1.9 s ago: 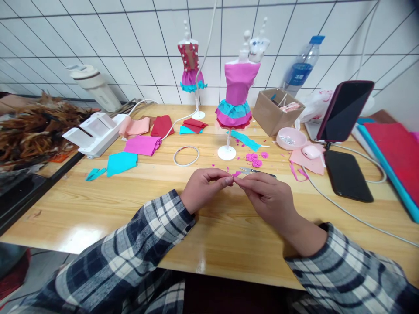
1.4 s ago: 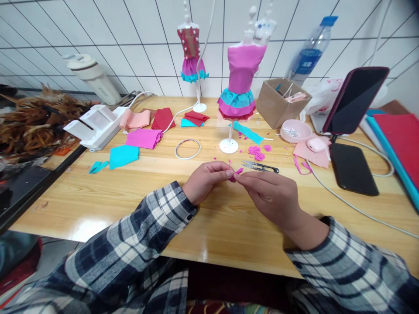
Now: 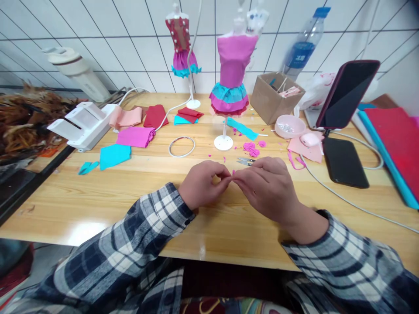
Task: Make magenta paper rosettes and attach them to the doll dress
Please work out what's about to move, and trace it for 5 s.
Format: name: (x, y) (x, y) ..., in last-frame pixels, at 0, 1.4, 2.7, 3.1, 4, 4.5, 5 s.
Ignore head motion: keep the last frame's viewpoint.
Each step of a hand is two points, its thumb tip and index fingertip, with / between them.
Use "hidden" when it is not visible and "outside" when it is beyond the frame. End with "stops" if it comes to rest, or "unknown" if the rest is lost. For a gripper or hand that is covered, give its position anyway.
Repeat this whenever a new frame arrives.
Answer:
small magenta paper piece: (234, 174) (235, 172) (237, 172) (235, 176) (230, 180) (233, 177) (229, 183)
left hand: (231, 179)/(229, 182) (234, 175)/(232, 181) (236, 180)/(233, 183) (235, 187)/(230, 189) (233, 176)/(233, 177) (233, 182)/(232, 182) (232, 184)/(232, 185)
right hand: (239, 179)/(235, 180) (233, 180)/(232, 176) (234, 178)/(235, 167) (233, 182)/(237, 165) (236, 181)/(236, 179) (235, 178)/(237, 181) (234, 181)/(237, 183)

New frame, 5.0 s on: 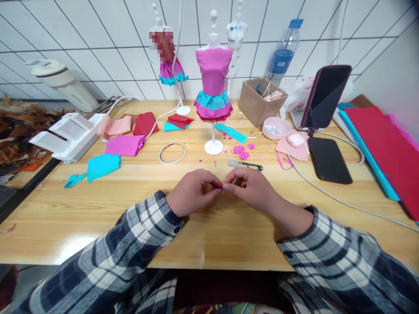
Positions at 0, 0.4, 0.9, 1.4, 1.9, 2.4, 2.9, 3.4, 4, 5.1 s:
small magenta paper piece: (219, 188) (219, 180) (220, 183) (221, 183) (218, 176) (211, 164) (215, 166) (219, 169) (220, 171) (217, 167)
black thread snips: (245, 165) (245, 165) (245, 165) (245, 165) (241, 170) (235, 172) (222, 176) (226, 174) stops
left hand: (222, 189)/(222, 190) (225, 186)/(223, 179) (223, 185)/(222, 185) (220, 184)/(220, 185) (217, 178)/(216, 180) (212, 166)/(208, 167) (217, 169)/(213, 169) (220, 173)/(216, 173) (220, 175)/(218, 176) (219, 172)/(215, 172)
right hand: (224, 186)/(227, 188) (225, 180)/(229, 182) (224, 181)/(226, 183) (229, 181)/(229, 176) (244, 172)/(247, 169) (234, 178)/(236, 178) (226, 178)/(225, 185) (227, 177)/(227, 182) stops

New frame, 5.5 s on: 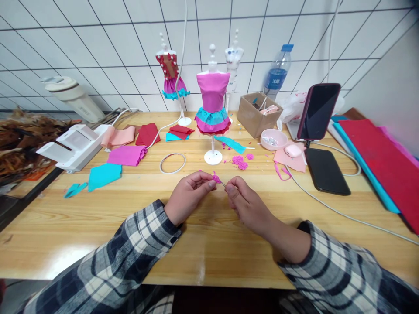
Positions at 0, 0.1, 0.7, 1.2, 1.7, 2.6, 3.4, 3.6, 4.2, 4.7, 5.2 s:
small magenta paper piece: (217, 179) (216, 179) (218, 182) (219, 188) (219, 191) (222, 191) (219, 184) (219, 184) (221, 189) (226, 212) (226, 205)
black thread snips: (224, 185) (223, 186) (223, 187) hidden hidden (223, 187) (224, 187) (224, 187) (229, 181) (228, 198) (234, 191)
left hand: (218, 183)/(215, 183) (217, 183)/(214, 183) (219, 185)/(217, 185) (220, 191)/(220, 190) (221, 194)/(220, 193) (222, 193)/(221, 193) (219, 186)/(216, 186) (219, 185)/(216, 186) (221, 191)/(221, 188) (224, 211)/(227, 203) (223, 212)/(224, 175)
right hand: (227, 185)/(229, 195) (227, 185)/(228, 195) (226, 187)/(228, 195) (224, 189)/(229, 195) (223, 191)/(230, 196) (226, 188)/(230, 194) (226, 188)/(228, 194) (226, 187)/(228, 193) (233, 178)/(226, 188) (220, 201)/(224, 208) (224, 207)/(227, 203)

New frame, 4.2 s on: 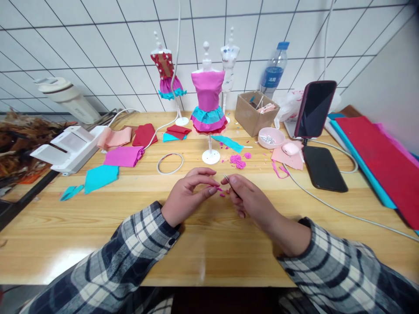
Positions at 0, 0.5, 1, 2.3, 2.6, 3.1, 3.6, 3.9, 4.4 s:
small magenta paper piece: (218, 188) (224, 211) (224, 204) (219, 190) (216, 193) (214, 182) (215, 184) stops
black thread snips: (226, 181) (226, 197) (231, 190) (238, 179) (237, 182) (221, 185) (219, 191) stops
left hand: (218, 190)/(218, 188) (221, 210)/(224, 203) (221, 211)/(221, 175) (217, 191)/(215, 188) (220, 193)/(219, 193) (215, 186)/(215, 187) (216, 188)/(216, 190) stops
right hand: (230, 177)/(224, 188) (218, 200)/(221, 207) (221, 207)/(224, 203) (223, 187)/(224, 190) (221, 188)/(224, 190) (221, 189)/(225, 199) (219, 196)/(223, 204) (219, 196)/(221, 201) (220, 192)/(221, 200)

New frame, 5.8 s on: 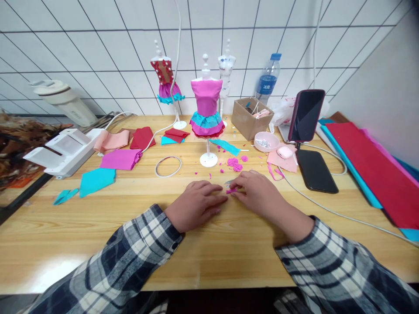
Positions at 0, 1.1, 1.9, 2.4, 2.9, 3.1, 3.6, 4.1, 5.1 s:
small magenta paper piece: (230, 190) (217, 193) (215, 193) (215, 194) (216, 195) (215, 193) (215, 190) (215, 193) (222, 200)
black thread snips: (232, 184) (248, 182) stops
left hand: (219, 207)/(226, 199) (213, 188)/(215, 192) (211, 189)/(212, 191) (211, 191)/(213, 192) (213, 191)/(212, 192) (211, 189)/(212, 190) (213, 192)/(212, 191) (212, 193)/(211, 194) (221, 203)/(218, 201)
right hand: (234, 192)/(232, 191) (224, 183)/(218, 181) (216, 191)/(218, 192) (216, 194)/(218, 192) (219, 191)/(220, 192) (220, 189)/(220, 189) (218, 190)/(220, 191) (222, 193)/(223, 194) (225, 199)/(226, 200)

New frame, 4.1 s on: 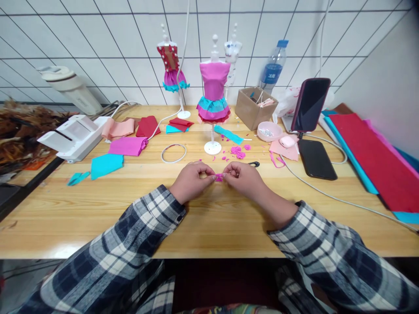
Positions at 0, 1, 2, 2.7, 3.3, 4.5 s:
small magenta paper piece: (219, 177) (225, 184) stops
left hand: (216, 177)/(214, 178) (224, 186)/(221, 185) (219, 183)/(220, 185) stops
right hand: (225, 177)/(225, 178) (228, 183)/(229, 184) (234, 180)/(230, 182) (230, 181)/(226, 180) stops

